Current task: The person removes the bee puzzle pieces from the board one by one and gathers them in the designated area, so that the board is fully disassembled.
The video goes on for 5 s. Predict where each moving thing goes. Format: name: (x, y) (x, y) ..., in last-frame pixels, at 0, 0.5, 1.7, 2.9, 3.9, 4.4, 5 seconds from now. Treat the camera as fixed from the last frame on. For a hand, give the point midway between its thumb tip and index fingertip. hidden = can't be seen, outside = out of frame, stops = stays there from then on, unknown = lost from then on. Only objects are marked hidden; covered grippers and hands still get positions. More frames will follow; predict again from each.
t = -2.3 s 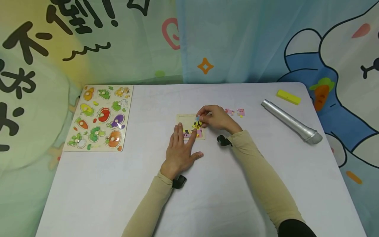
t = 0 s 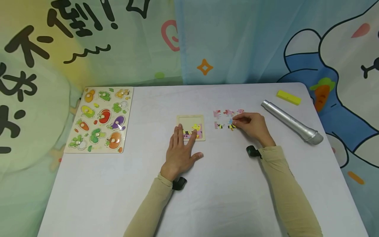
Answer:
puzzle piece with yellow star: (197, 128) (197, 128) (197, 128) (197, 126) (227, 115) (244, 119) (243, 125)
right hand: (237, 121) (237, 125) (205, 123) (203, 125) (234, 113) (248, 120) (248, 124)

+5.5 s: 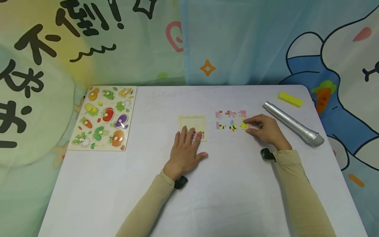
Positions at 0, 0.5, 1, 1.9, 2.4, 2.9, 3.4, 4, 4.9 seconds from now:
pink corner puzzle piece with stripes: (187, 134) (187, 134) (187, 134) (187, 134) (184, 128) (184, 128) (193, 115) (221, 121) (222, 139)
right hand: (248, 126) (248, 126) (243, 119) (193, 119) (190, 125) (189, 124) (199, 112) (224, 121) (227, 139)

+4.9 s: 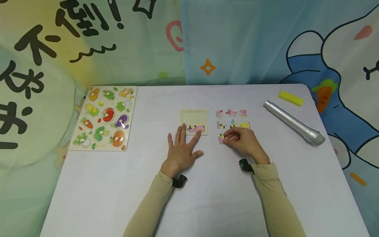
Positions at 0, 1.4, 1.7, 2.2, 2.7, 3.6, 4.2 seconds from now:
pink edge puzzle piece with black marks: (192, 129) (192, 129) (192, 129) (193, 128) (193, 128) (201, 119) (226, 124)
right hand: (228, 138) (226, 137) (214, 127) (195, 127) (195, 128) (204, 120) (229, 124)

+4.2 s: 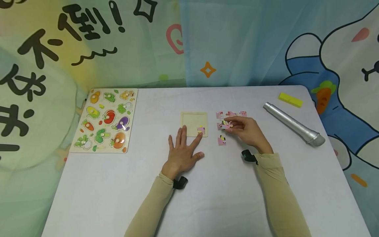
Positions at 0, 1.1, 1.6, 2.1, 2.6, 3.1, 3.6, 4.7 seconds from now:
pink edge puzzle piece with black marks: (226, 125) (236, 140) (234, 141) hidden hidden hidden hidden hidden
pink corner puzzle piece with yellow spot: (201, 130) (201, 130) (201, 130) (201, 130) (201, 130) (202, 129) (201, 129) (210, 126)
right hand: (229, 125) (240, 140) (237, 135) (212, 129) (207, 131) (207, 129) (205, 129) (215, 125)

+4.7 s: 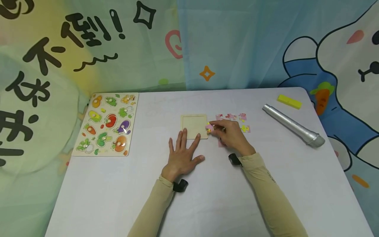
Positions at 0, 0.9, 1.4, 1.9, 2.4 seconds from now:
pink corner puzzle piece with yellow spot: (210, 128) (250, 139) stops
right hand: (215, 127) (254, 140) (254, 140) (257, 140) (259, 137)

